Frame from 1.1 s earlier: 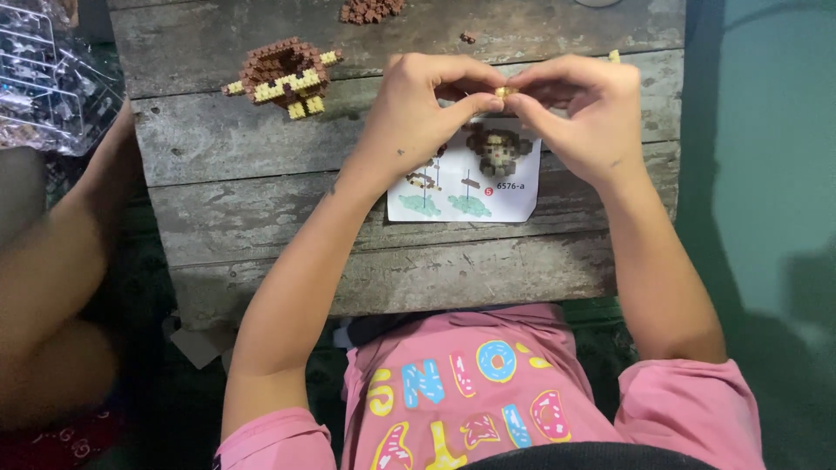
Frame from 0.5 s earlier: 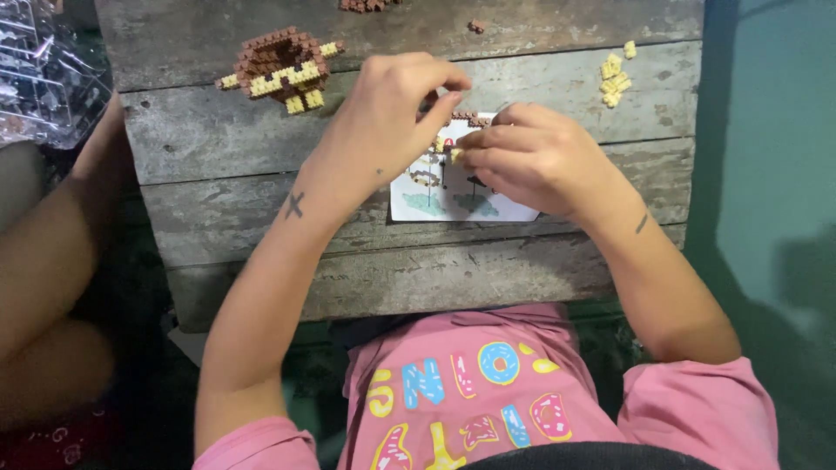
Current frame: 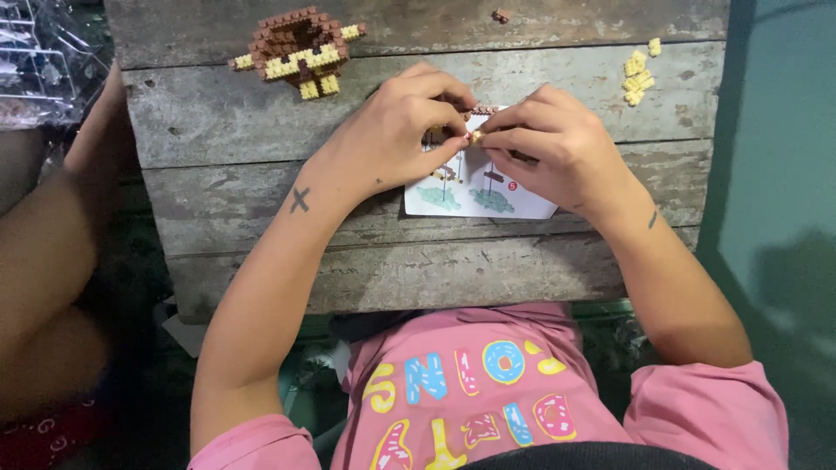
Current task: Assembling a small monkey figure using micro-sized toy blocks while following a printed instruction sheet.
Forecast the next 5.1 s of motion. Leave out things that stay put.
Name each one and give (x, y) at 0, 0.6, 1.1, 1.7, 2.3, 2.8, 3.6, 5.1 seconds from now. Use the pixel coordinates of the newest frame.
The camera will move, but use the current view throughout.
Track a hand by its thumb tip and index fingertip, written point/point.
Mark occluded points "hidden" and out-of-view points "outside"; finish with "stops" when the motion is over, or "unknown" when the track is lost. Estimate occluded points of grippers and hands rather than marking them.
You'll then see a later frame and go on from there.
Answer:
tiny dark brown block: hidden hidden hidden hidden hidden hidden (547, 100) (492, 145)

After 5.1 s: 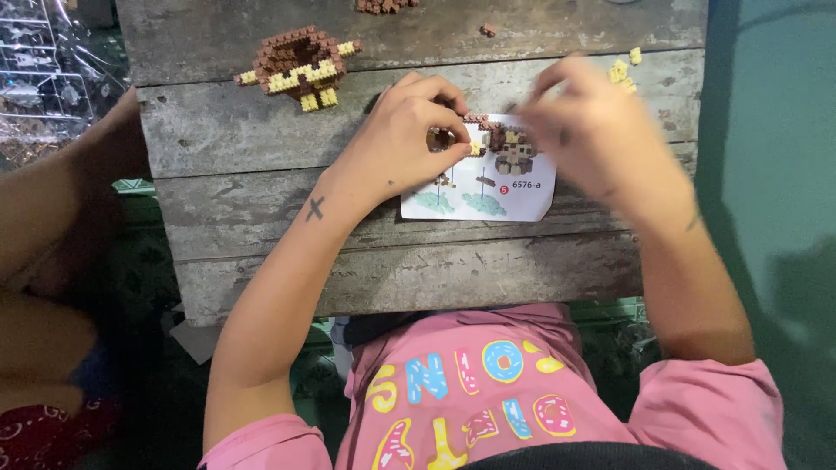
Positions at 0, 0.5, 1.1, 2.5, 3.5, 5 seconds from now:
flat brown and yellow block assembly: (473, 132) (474, 135) (471, 118) (473, 115) (473, 117) (488, 115)
small yellow block piece: (474, 149) (472, 148) (467, 130) (480, 128) stops
tiny dark brown block: (483, 151) (481, 151) (482, 133) (496, 131) (494, 134) (500, 122)
tiny yellow block: hidden (615, 68) (528, 112) (504, 132) (502, 134) (508, 119)
left hand: (466, 145)/(464, 150) (463, 145)/(477, 120) (465, 138)/(477, 93) (483, 141)/(493, 90) (481, 140)/(493, 90) (491, 133)/(476, 107)
right hand: (535, 119)/(521, 125) (624, 64)/(622, 53) (525, 111)/(532, 101) (507, 127)/(507, 130) (504, 128)/(505, 130) (501, 123)/(501, 116)

